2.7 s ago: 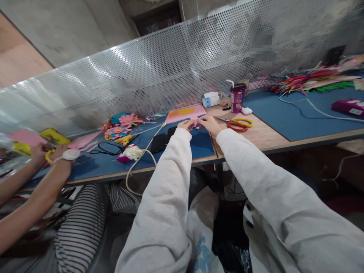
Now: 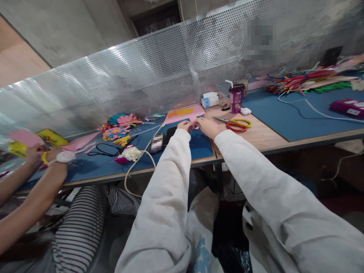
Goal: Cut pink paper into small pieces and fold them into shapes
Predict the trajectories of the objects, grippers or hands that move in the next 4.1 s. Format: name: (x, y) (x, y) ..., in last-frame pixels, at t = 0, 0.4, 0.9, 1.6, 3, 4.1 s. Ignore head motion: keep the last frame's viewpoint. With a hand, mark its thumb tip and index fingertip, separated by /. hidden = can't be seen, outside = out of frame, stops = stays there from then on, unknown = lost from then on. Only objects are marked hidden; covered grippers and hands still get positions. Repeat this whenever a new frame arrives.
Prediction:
small folded pink paper piece: (195, 124) (197, 123) (199, 119) (201, 118) stops
left hand: (195, 121)/(192, 124) (196, 120)/(194, 121) (199, 117)/(198, 118) (204, 118)/(203, 120) stops
right hand: (198, 125)/(195, 124) (201, 122)/(198, 121) (204, 118)/(201, 118) (201, 118)/(202, 119) stops

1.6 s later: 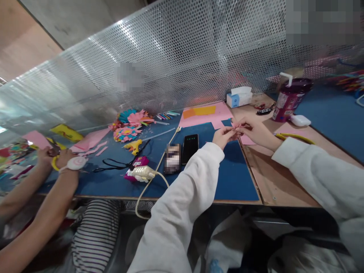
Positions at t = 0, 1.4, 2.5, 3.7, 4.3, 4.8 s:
left hand: (239, 129)/(236, 130) (238, 131)/(235, 133) (241, 132)/(237, 133) (239, 131)/(236, 131) (237, 135)/(237, 134) (238, 138)/(235, 136)

